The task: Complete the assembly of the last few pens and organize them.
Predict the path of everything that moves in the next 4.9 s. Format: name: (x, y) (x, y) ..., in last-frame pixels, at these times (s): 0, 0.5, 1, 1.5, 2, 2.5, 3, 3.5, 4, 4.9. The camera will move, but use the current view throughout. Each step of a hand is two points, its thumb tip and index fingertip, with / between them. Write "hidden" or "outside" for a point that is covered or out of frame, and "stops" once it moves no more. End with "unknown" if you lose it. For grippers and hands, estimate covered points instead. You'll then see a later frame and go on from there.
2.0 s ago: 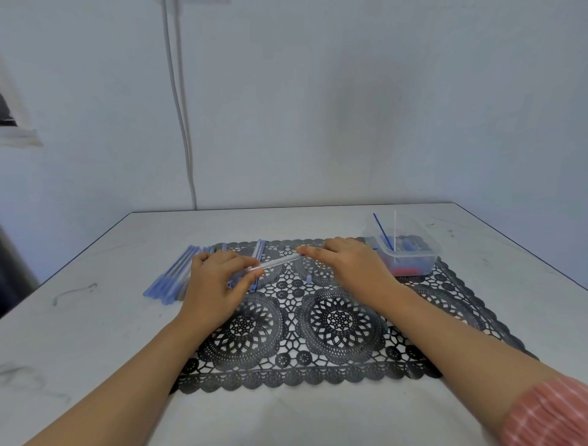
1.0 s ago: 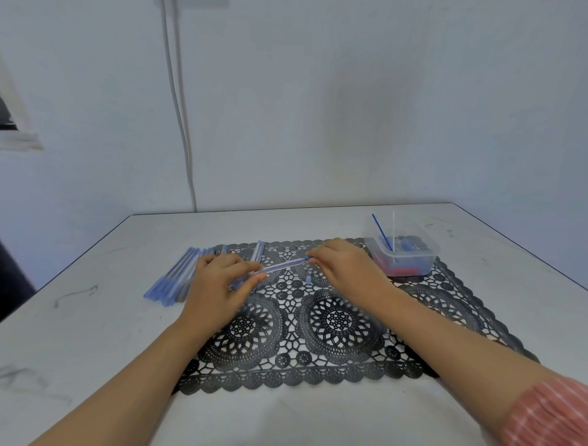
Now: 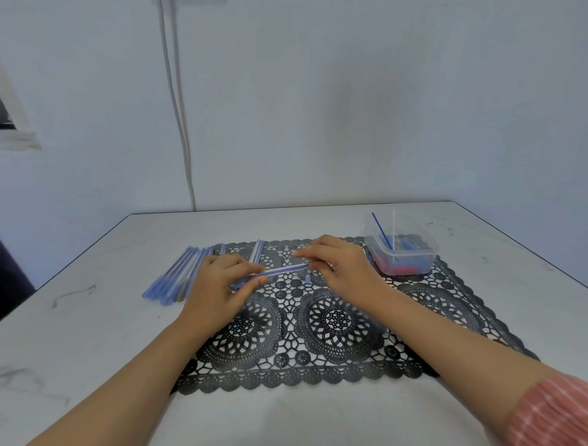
small blue pen tip: (308, 278) (308, 278) (308, 278) (306, 279) (307, 254) (305, 260) (307, 261) hidden hidden hidden
right hand: (315, 261)/(295, 250) (311, 264)/(302, 253) (308, 265)/(301, 254) (316, 277)/(300, 277) (314, 255)/(305, 249) (309, 263)/(304, 254) (308, 254)/(301, 249) (306, 258)/(303, 263) (304, 261)/(302, 266) (307, 258)/(306, 261)

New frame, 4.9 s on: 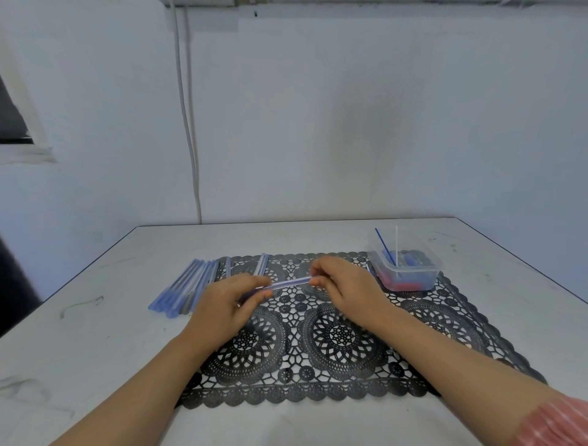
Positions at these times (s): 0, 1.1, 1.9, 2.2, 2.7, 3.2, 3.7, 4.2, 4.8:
clear blue-capped pen: (276, 286) (219, 259) (212, 271) hidden hidden hidden hidden hidden hidden
clear blue-capped pen: (258, 269) (258, 269) (258, 269) (258, 269) (258, 269) (272, 276) (284, 281) (297, 259) (283, 303)
pale blue-capped pen: (263, 271) (263, 271) (263, 271) (263, 271) (263, 271) (274, 274) (283, 276) stops
left hand: (271, 289)/(275, 278) (218, 278)/(226, 255) (235, 283)/(240, 274) (228, 286)/(234, 283) (230, 283)/(234, 271) (228, 284)/(233, 270) (228, 284)/(233, 270) (251, 277)/(253, 265) (282, 307)/(282, 298)
right hand: (311, 273)/(310, 275) (296, 307)/(299, 270) (295, 307)/(296, 278) (295, 308)/(295, 277) (263, 275)/(269, 282) (250, 275)/(259, 267) (282, 276)/(285, 269) (301, 247)/(319, 227) (296, 297)/(302, 286)

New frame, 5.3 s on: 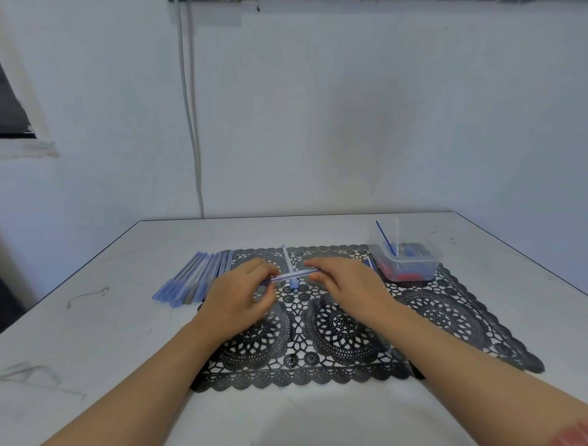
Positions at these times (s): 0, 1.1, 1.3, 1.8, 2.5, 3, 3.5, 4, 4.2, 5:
clear blue-capped pen: (289, 275) (283, 282) (286, 282) (286, 288) (280, 288) (278, 284) (277, 283) (272, 273) (272, 274) (264, 265)
left hand: (275, 283)/(280, 276) (273, 270)/(260, 297) (280, 281)/(263, 300) (287, 292)/(265, 300) (283, 287)/(261, 299) (282, 287)/(262, 298) (282, 286)/(263, 297) (274, 277)/(259, 278) (275, 278)/(260, 282) (264, 267)/(251, 281)
right hand: (310, 269)/(302, 253) (309, 283)/(305, 275) (312, 282)/(302, 272) (314, 286)/(306, 274) (314, 284)/(312, 284) (310, 277)/(304, 260) (311, 281)/(305, 270) (322, 292)/(309, 273) (321, 293)/(308, 275) (346, 263)/(330, 223)

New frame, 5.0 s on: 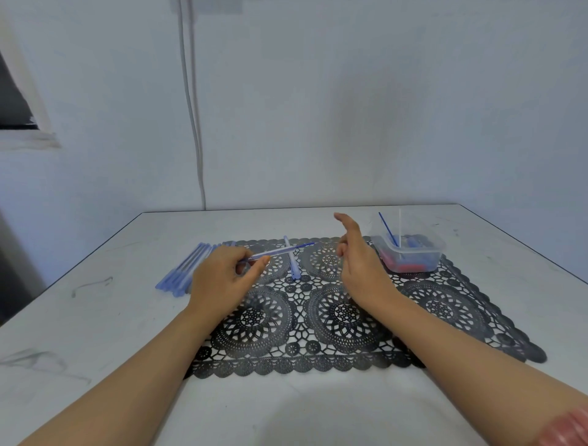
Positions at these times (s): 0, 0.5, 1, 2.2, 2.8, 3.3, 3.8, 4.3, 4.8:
blue ink refill: (284, 250) (286, 251) (287, 252) hidden (307, 258) (361, 274) (355, 279) (362, 286) (332, 276)
right hand: (347, 253)/(332, 213) (341, 266)/(322, 260) (337, 270)/(318, 256) (323, 279)/(296, 251) (339, 272)/(328, 262) (357, 265)/(350, 270) (350, 269)/(340, 273) (353, 270)/(354, 279) (380, 229)/(381, 224)

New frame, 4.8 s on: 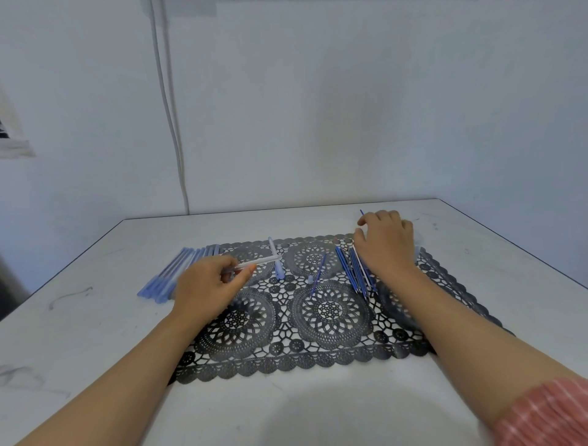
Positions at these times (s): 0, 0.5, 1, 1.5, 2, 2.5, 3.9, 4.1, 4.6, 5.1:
blue ink refill: (363, 214) (363, 214) (377, 198) (332, 235) hidden hidden (298, 253) (302, 249) (283, 255) (268, 258)
right hand: (360, 225)/(362, 221) (364, 232)/(375, 254) (368, 219)/(370, 219) (333, 231)/(328, 226) (336, 266)/(287, 239) (327, 270)/(286, 250) (302, 255)/(305, 242) (301, 253)/(323, 248) (327, 269)/(297, 242) (302, 254)/(301, 250)

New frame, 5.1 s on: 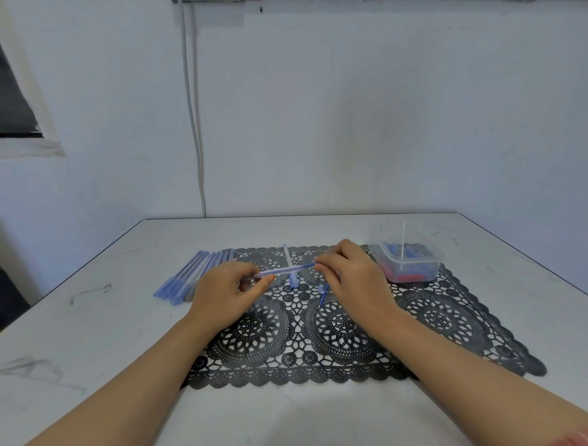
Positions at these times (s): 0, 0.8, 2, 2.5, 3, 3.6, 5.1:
blue ink refill: (327, 286) (327, 286) hidden (342, 270) hidden hidden hidden
small blue pen tip: (322, 288) (322, 288) hidden hidden (320, 268) (308, 276) hidden
right hand: (318, 264)/(318, 259) (318, 277)/(304, 271) (310, 288)/(312, 285) (341, 275)/(348, 284) (322, 269)/(317, 266) (308, 280)/(305, 269) (308, 275)/(308, 274)

